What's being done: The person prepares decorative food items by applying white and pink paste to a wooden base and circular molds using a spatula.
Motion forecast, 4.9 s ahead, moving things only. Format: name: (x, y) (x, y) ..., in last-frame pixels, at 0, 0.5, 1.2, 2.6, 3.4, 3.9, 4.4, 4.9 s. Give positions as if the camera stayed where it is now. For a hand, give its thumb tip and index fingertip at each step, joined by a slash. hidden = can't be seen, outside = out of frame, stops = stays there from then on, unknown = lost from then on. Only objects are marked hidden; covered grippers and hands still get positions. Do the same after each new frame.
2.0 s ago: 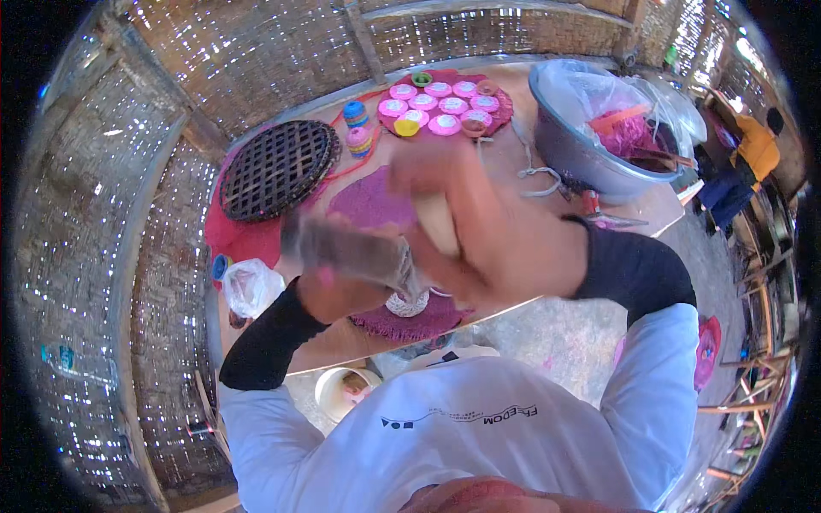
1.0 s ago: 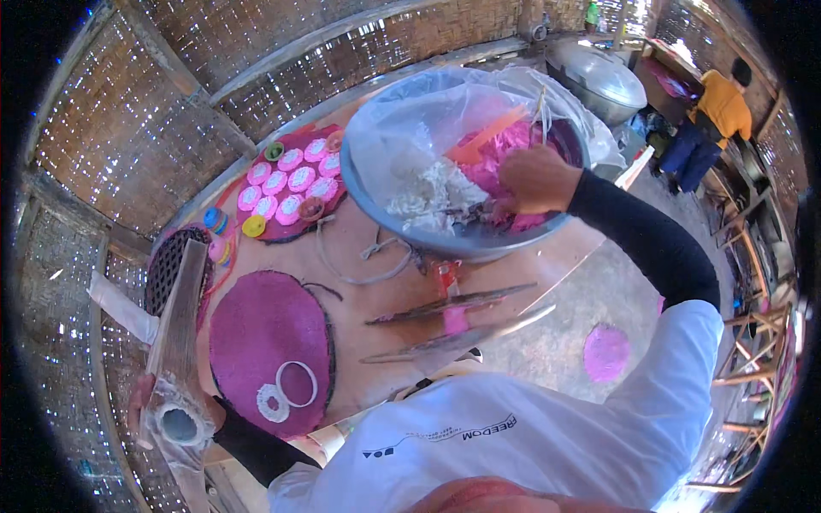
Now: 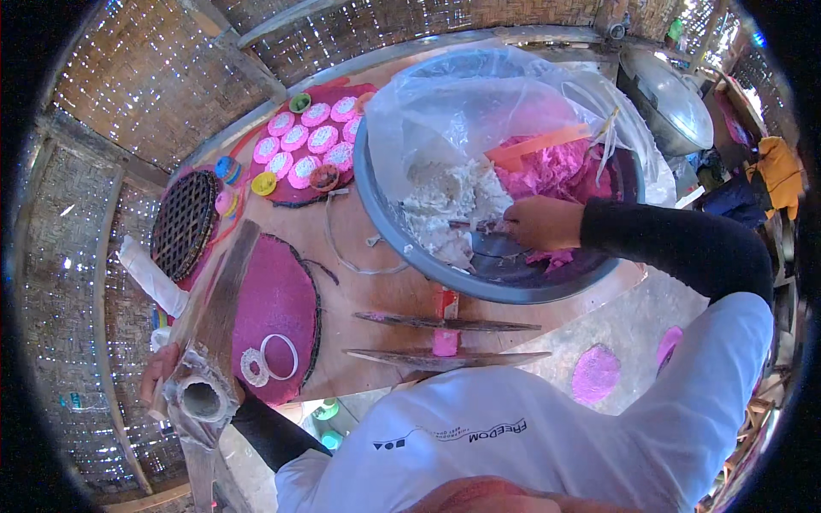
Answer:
dough press barrel with dark wooden handles: (203, 392) (200, 378) (210, 294) (196, 294) (140, 302) (154, 377) (214, 360) (256, 368)
pale wooden press plunger: (164, 289) (166, 281) (169, 258) (160, 292) (200, 282) (230, 379) (243, 325) (222, 364)
narrow metal spatula: (481, 226) (476, 235) (145, 455) (225, 361) (455, 271) hidden hidden hidden
left hand: (175, 351)/(159, 352) (171, 354)/(158, 354) (173, 260)/(198, 251) (201, 285)/(178, 271) (168, 302)/(153, 283) (168, 382)/(159, 366) (231, 358)/(216, 347) (287, 384)/(265, 356)
right hand: (510, 236)/(515, 231) (498, 242)/(503, 257) (489, 339)/(413, 307) (323, 353)/(298, 329) (555, 213)/(579, 209) (240, 329)/(229, 378) (234, 349)/(242, 288) (263, 412)/(212, 345)

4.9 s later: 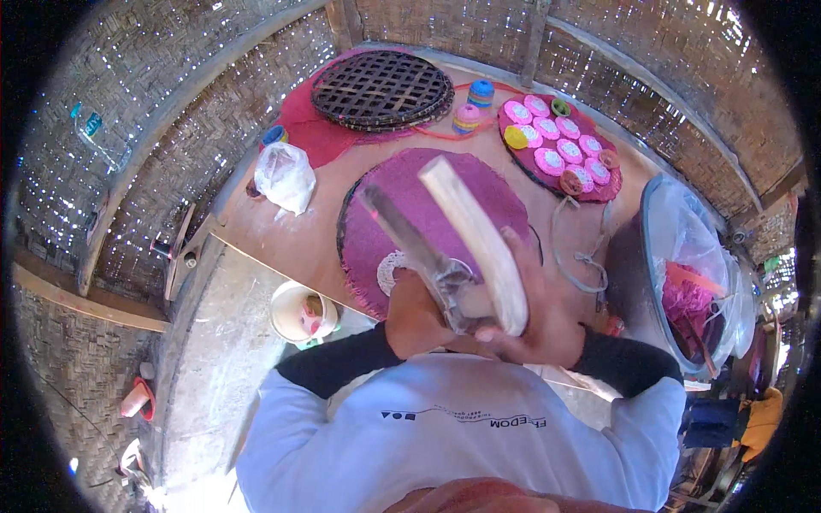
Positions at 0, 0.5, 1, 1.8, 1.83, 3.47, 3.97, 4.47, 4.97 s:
dough press barrel with dark wooden handles: (443, 280) (345, 311) (409, 226) (435, 270) (436, 273) (388, 216) (363, 220) (432, 204) (503, 236)
pale wooden press plunger: (488, 256) (368, 279) (465, 211) (470, 256) (471, 257) (418, 185) (372, 181) (479, 191) (532, 224)
white ring mold: (449, 286) (449, 286) (449, 286) (449, 286) (449, 286) (449, 286) (465, 267) (490, 255) (490, 255)
left hand: (476, 319)/(468, 276) (269, 259)/(252, 229) (235, 191)/(274, 144) (327, 188)/(357, 180) (329, 190)/(358, 181) (437, 230)/(425, 197) (401, 227)/(390, 200) (479, 237)/(471, 199) (405, 108)/(447, 127)
right hand: (480, 336)/(509, 232) (423, 337)/(403, 326) (512, 280)/(476, 256) (511, 271)/(496, 295) (511, 271)/(498, 298) (503, 270)/(489, 246) (467, 301)/(482, 234) (572, 239)/(539, 224) (557, 248)/(539, 277)

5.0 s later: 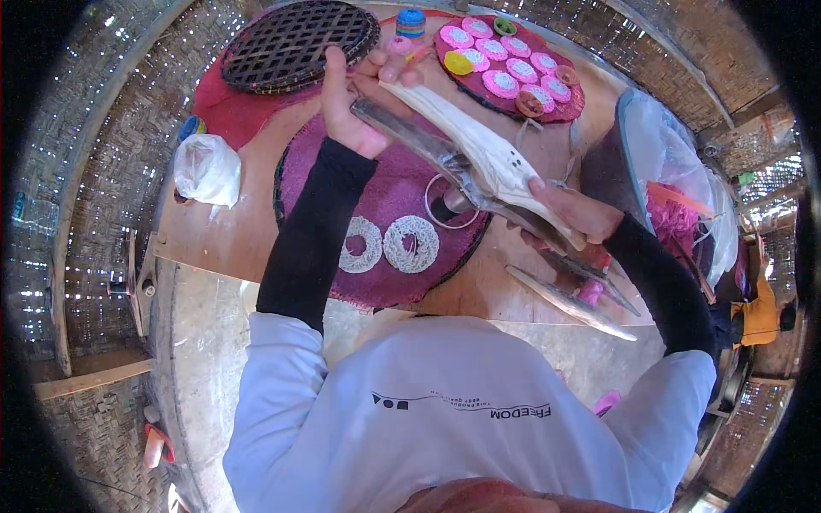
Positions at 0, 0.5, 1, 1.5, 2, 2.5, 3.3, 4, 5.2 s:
dough press barrel with dark wooden handles: (464, 180) (447, 184) (472, 187) (437, 191) (423, 141) (220, 223) (251, 282) (429, 229) (459, 227)
pale wooden press plunger: (498, 160) (475, 169) (493, 167) (454, 169) (457, 124) (216, 178) (226, 245) (618, 316) (494, 107)
white ring mold: (452, 200) (452, 200) (452, 200) (452, 200) (452, 200) (451, 198) (330, 204) stops
left hand: (317, 54)/(370, 63) (342, 71)/(353, 90) (366, 90)/(375, 110) (328, 93)/(336, 109) (470, 167)/(467, 122) (253, 189)/(236, 177) (271, 224)/(253, 200) (423, 228)/(445, 202) (463, 193)/(476, 173)
right hand: (531, 184)/(513, 217) (507, 183)/(515, 226) (525, 184)/(544, 220) (486, 192)/(521, 218) (519, 149)/(502, 189) (458, 228)/(456, 157) (290, 159)/(279, 141) (574, 266)/(656, 244) (675, 236)/(674, 230)

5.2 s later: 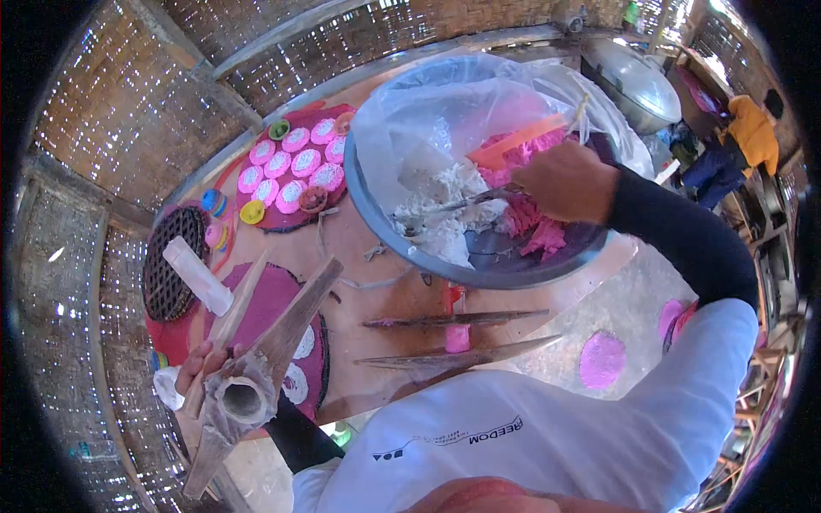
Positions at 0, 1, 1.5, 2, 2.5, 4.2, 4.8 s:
dough press barrel with dark wooden handles: (241, 395) (248, 396) (283, 305) (205, 316) (152, 340) (127, 390) (188, 383)
pale wooden press plunger: (218, 301) (218, 307) (223, 234) (149, 291) (124, 334) (198, 390) (198, 347)
narrow metal spatula: (468, 201) (479, 209) (551, 210) (221, 356) (164, 318) hidden hidden
left hand: (243, 366)/(223, 364) (222, 366)/(202, 366) (244, 279)/(234, 267) (205, 305)/(182, 301) (149, 319)/(131, 317) (144, 393)/(126, 373) (205, 381)/(184, 373)
right hand: (536, 190)/(531, 183) (528, 200)/(489, 197) (645, 221)/(628, 193) (281, 381)/(251, 351) (250, 371)/(231, 349) (214, 354)/(215, 378) (199, 368)/(192, 309)

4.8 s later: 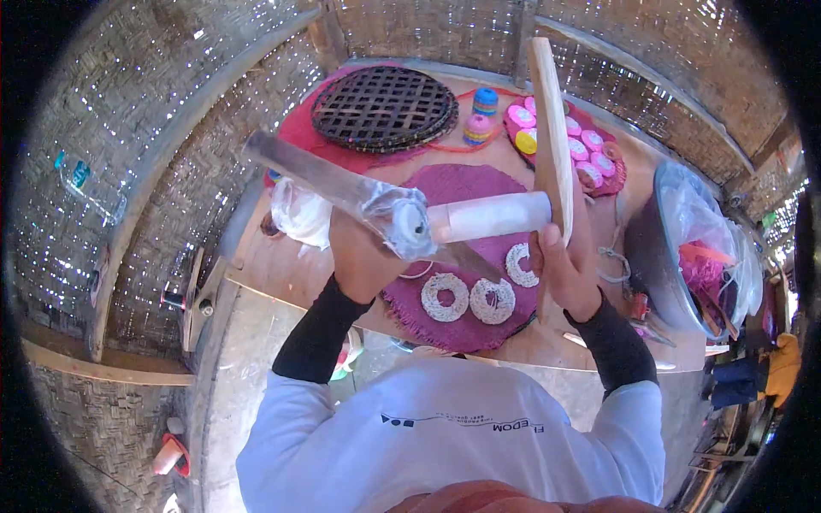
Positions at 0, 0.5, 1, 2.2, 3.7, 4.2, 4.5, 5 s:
dough press barrel with dark wooden handles: (395, 221) (440, 270) (416, 207) (418, 239) (349, 213) (376, 213) (429, 200) (456, 231)
pale wooden press plunger: (541, 205) (473, 229) (458, 181) (438, 211) (349, 183) (381, 182) (469, 185) (481, 212)
white ring mold: (414, 264) (414, 264) (414, 264) (414, 264) (410, 254) (459, 249) stops
left hand: (428, 236)/(408, 207) (457, 289)/(450, 259) (298, 169)/(351, 115) (317, 181)/(333, 186) (383, 213)/(367, 191) (412, 219)/(398, 194) (468, 234)/(460, 191) (351, 139)/(381, 160)
right hand: (545, 225)/(559, 173) (463, 322)/(495, 206) (492, 205)/(464, 227) (475, 207)/(480, 246) (414, 281)/(410, 218) (473, 257)/(473, 209) (524, 239)/(502, 230) (508, 220)/(506, 259)

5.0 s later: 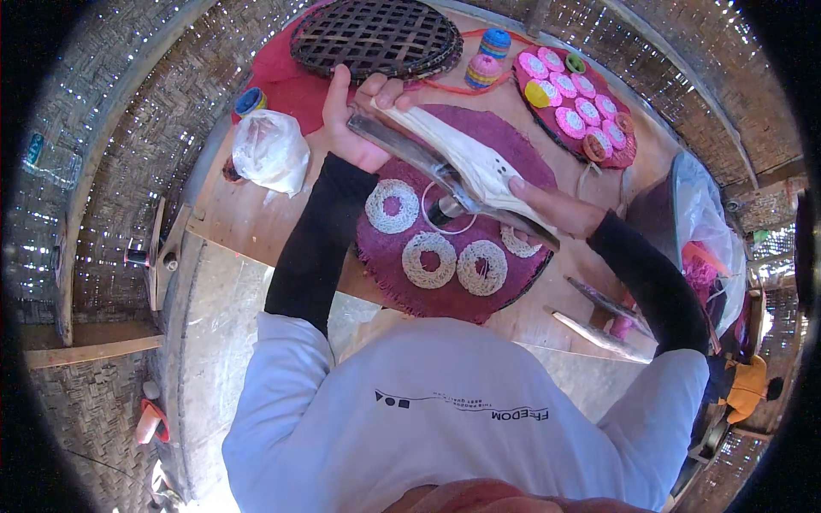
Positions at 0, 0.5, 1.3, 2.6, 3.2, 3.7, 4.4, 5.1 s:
dough press barrel with dark wooden handles: (452, 189) (460, 201) (435, 183) (498, 256) (599, 324) (542, 337) (576, 254) (547, 239)
pale wooden press plunger: (485, 169) (485, 176) (462, 164) (674, 238) (676, 154) (591, 176) (606, 153) (573, 147)
narrow metal spatula: hidden hidden hidden hidden (679, 306) (679, 306) (693, 268) (662, 265)
clear plastic cover sheet: (703, 212) (703, 212) (703, 212) (703, 212) (692, 215) (695, 193) (698, 203) (698, 203)
left hand: (332, 67)/(367, 95) (351, 94)/(368, 110) (281, 99)/(359, 70) (519, 275)/(525, 238) (650, 243)/(640, 222) (571, 244)/(556, 250) (590, 192)/(584, 179) (559, 185)/(553, 157)
right hand: (514, 182)/(503, 225) (512, 191)/(527, 234) (489, 185)/(517, 210) (728, 285)/(717, 274) (687, 267)/(688, 254) (659, 185)/(661, 181) (691, 275)/(689, 268) (655, 271)/(648, 269)

